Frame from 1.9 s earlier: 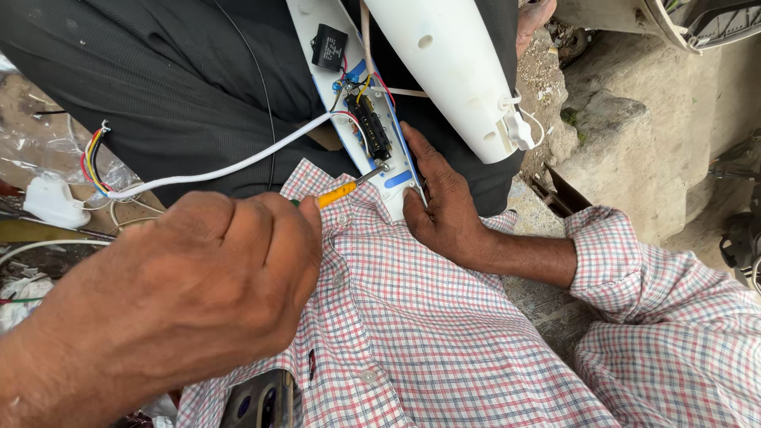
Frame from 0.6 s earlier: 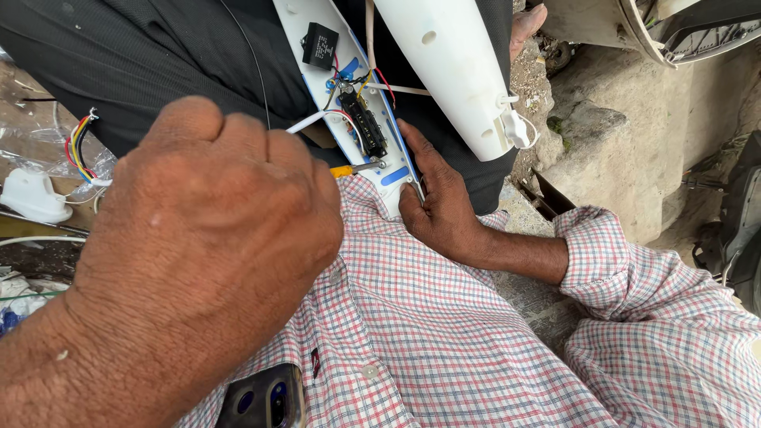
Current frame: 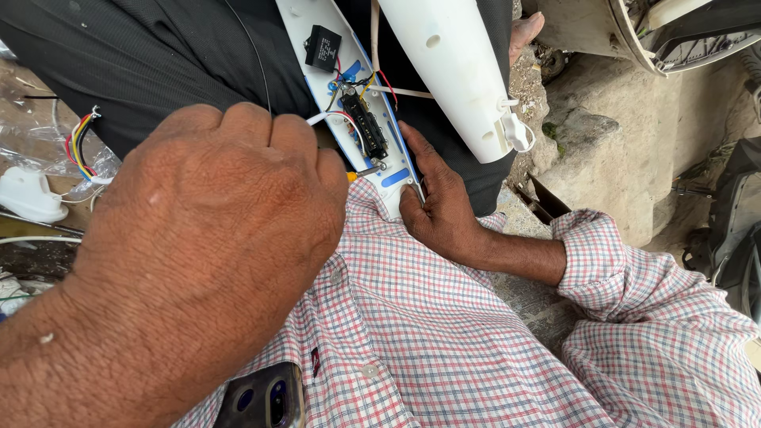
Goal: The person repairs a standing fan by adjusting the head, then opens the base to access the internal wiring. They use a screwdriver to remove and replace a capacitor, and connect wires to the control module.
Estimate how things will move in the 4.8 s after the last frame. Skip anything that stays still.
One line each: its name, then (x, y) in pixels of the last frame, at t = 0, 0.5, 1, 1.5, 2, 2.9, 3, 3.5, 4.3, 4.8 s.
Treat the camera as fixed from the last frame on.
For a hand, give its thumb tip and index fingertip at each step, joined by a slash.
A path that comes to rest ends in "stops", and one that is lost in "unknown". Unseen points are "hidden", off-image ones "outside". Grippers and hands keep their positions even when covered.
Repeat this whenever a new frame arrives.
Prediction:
screwdriver with green handle and yellow shaft: (352, 176) (359, 169) (370, 168) (349, 167) (80, 165) (90, 167) stops
white and blue control panel cover: (358, 106) (363, 103) (366, 101) (369, 100) (367, 101) (366, 98) (366, 98) (365, 99) (387, 78) (394, 58)
left hand: (271, 216)/(254, 200) (273, 206)/(259, 191) (288, 213)/(269, 205) (275, 202)/(251, 201) (97, 206)/(96, 206) (389, 167)/(391, 159) (389, 168)/(393, 162) (390, 167)/(393, 162) (413, 146)/(410, 133) (430, 125)/(434, 101)
right hand: (411, 190)/(406, 127) (415, 188)/(410, 124) (419, 187)/(416, 122) (423, 185)/(422, 120) (423, 184)/(423, 119) (421, 190)/(420, 123) (420, 191)/(419, 124) (421, 189)/(420, 122) (435, 166)/(426, 102) (444, 152)/(439, 87)

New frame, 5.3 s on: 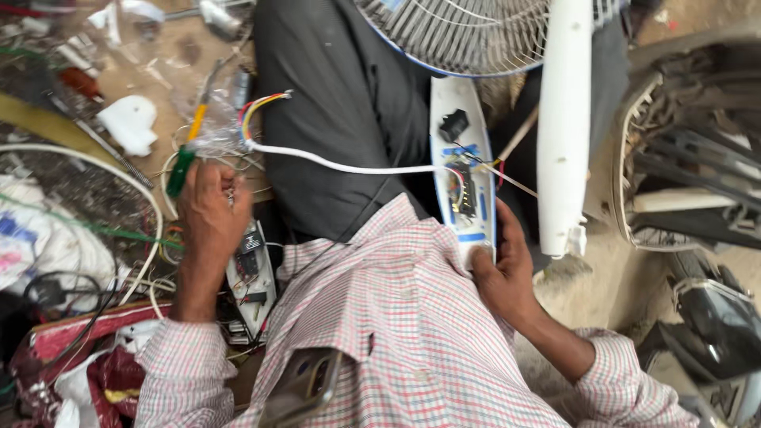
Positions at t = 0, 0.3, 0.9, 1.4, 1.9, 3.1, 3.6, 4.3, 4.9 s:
screwdriver with green handle and yellow shaft: (195, 126) (195, 126) (195, 126) (195, 126) (195, 126) hidden (397, 243) (413, 236) (458, 226)
white and blue control panel cover: (463, 174) (458, 178) (466, 203) (458, 206) (468, 223) (461, 225) (450, 224) stops
left hand: (249, 178)/(239, 174) (240, 171)/(233, 167) (424, 122)/(424, 61) (409, 140)/(423, 103) (424, 154)/(442, 90) (142, 224)/(138, 208) (342, 284)/(357, 254) (363, 273)/(368, 232) (402, 246)/(408, 222)
right hand: (480, 249)/(495, 201) (477, 254)/(491, 208) (500, 288)/(504, 242) (502, 301)/(499, 239) (482, 281)/(487, 228) (460, 244)/(456, 230) (441, 250)/(446, 223) (438, 249)/(443, 218) (434, 250)/(445, 215)

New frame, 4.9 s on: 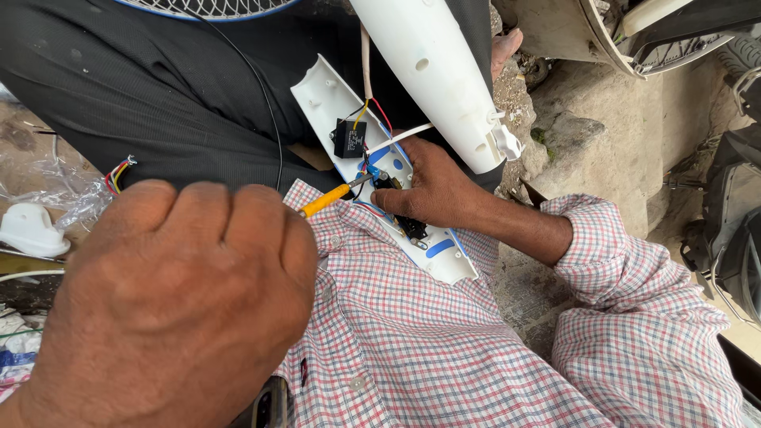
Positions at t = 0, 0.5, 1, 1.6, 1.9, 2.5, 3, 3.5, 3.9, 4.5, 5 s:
screwdriver with green handle and yellow shaft: (323, 201) (341, 186) (329, 184) (316, 186) (33, 176) (61, 197) stops
white and blue control panel cover: (382, 171) (383, 170) (385, 168) (391, 164) (390, 166) (401, 161) (397, 163) (400, 163) (399, 160) (398, 157) (405, 152)
left hand: (264, 256)/(257, 228) (256, 235)/(220, 229) (261, 219)/(236, 209) (261, 228)/(212, 229) (22, 230)/(61, 234) (361, 181)/(372, 164) (379, 161)/(374, 155) (380, 158)/(378, 159) (387, 165)/(386, 165) (80, 161)/(69, 138) (300, 148)/(282, 98)
right hand: (376, 202)/(378, 156) (374, 201)/(374, 160) (376, 200)/(379, 158) (380, 194)/(384, 155) (382, 193)/(386, 160) (417, 117)/(394, 151) (409, 124)/(400, 159) (408, 124)/(392, 127) (410, 124)/(407, 160) (411, 121)/(399, 160) (422, 122)/(408, 160)

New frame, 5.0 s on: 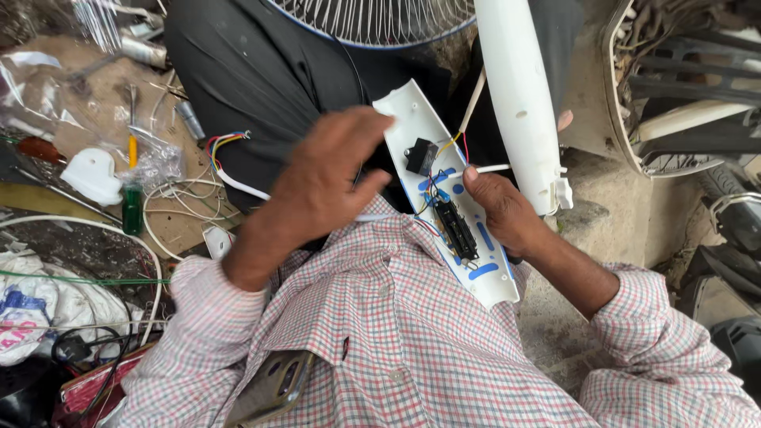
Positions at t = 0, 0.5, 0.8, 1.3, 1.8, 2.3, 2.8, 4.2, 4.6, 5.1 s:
screwdriver with green handle and yellow shaft: (133, 156) (133, 156) (136, 149) (111, 161) (351, 205) (345, 205) (351, 200) (373, 193) (376, 189) (393, 180)
white and blue control panel cover: (447, 195) (471, 204) (472, 203) (460, 208) (450, 212) (448, 213) stops
black box capacitor: (421, 157) (436, 171) (434, 171) (444, 174) (447, 176) (446, 177) (444, 177) stops
left hand: (363, 168)/(366, 121) (347, 157)/(338, 131) (137, 198)/(117, 184) (115, 224)/(100, 215) (287, 255)/(284, 212) (270, 264)/(266, 215) (276, 254)/(271, 207) (311, 243)/(282, 217) (304, 229)/(273, 214) (314, 193)/(292, 192)
right hand: (471, 172)/(445, 203) (448, 183)/(454, 174) (448, 180)/(451, 173) (432, 196)/(434, 167) (422, 202)/(422, 173) (418, 205)/(421, 178) (418, 205)/(422, 179) (416, 207)/(419, 183) (412, 208)/(415, 180) (410, 205)/(412, 178)

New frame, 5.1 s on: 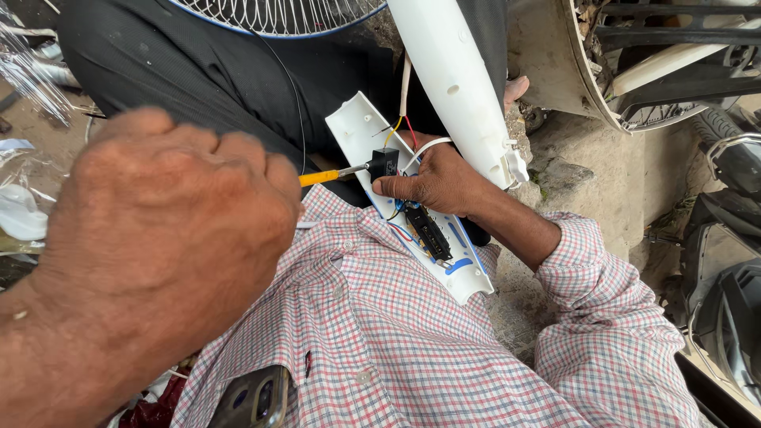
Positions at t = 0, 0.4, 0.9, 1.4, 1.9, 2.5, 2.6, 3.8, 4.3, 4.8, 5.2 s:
screwdriver with green handle and yellow shaft: (316, 178) (316, 182) (322, 170) (177, 135) (80, 111) (105, 201) stops
black box capacitor: (384, 164) (381, 165) (383, 159) (386, 140) (380, 150) (388, 159) (390, 163) (401, 161) (399, 162) stops
left hand: (247, 200)/(222, 202) (249, 215)/(218, 212) (268, 196)/(255, 189) (305, 165)/(302, 147) (70, 169)/(84, 166) (290, 166)/(284, 162) (357, 174)/(360, 162) (383, 167)/(376, 162) (380, 156)/(364, 165) (393, 159)/(365, 162) (393, 197)/(396, 150)
right hand: (373, 193)/(376, 164) (373, 192)/(377, 166) (374, 186)/(375, 157) (380, 163)/(382, 138) (377, 174)/(378, 152) (387, 184)/(385, 155) (389, 190)/(389, 165) (400, 192)/(397, 150) (399, 190)/(396, 152) (425, 129)/(402, 147) (422, 132)/(401, 154)

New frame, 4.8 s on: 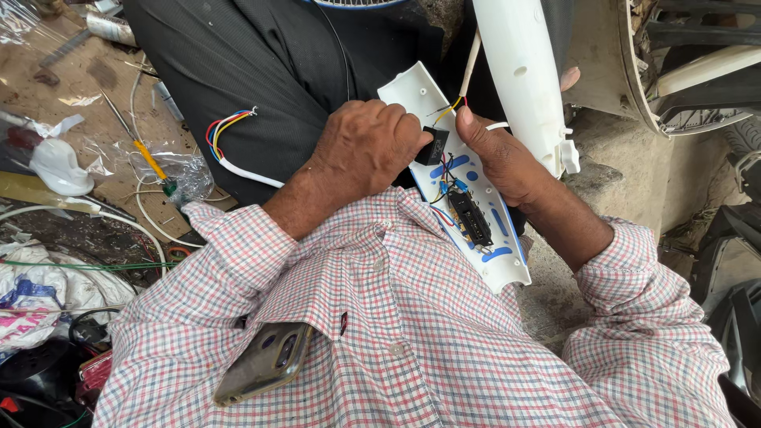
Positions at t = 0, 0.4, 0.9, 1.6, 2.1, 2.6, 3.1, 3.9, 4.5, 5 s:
white and blue control panel cover: (455, 180) (455, 180) (453, 181) (415, 146) (422, 153) stops
black box capacitor: (433, 146) (436, 149) (381, 171) (372, 176) (378, 153) (349, 150) (335, 120) (346, 134) (404, 119) (404, 119)
black push-button switch module with wires: (470, 218) (470, 218) (470, 218) (448, 182) (462, 199) (419, 216) (380, 193) (395, 192) (412, 185) (418, 176)
left hand: (430, 141)/(401, 143) (428, 180)/(438, 131) (376, 193)/(389, 145) (367, 204)/(372, 146) (370, 176)/(373, 123) (341, 183)/(348, 122) (321, 147)/(330, 91) (332, 151)/(351, 102) (286, 105)/(301, 91) (154, 99)/(156, 92)
right hand: (467, 112)/(437, 131) (465, 115)/(435, 139) (462, 121)/(430, 131) (426, 213)/(450, 145) (464, 228)/(475, 215) (413, 251)/(412, 221) (386, 246)/(386, 191) (413, 171)/(412, 167) (464, 176)/(461, 183) (475, 172)/(489, 181)

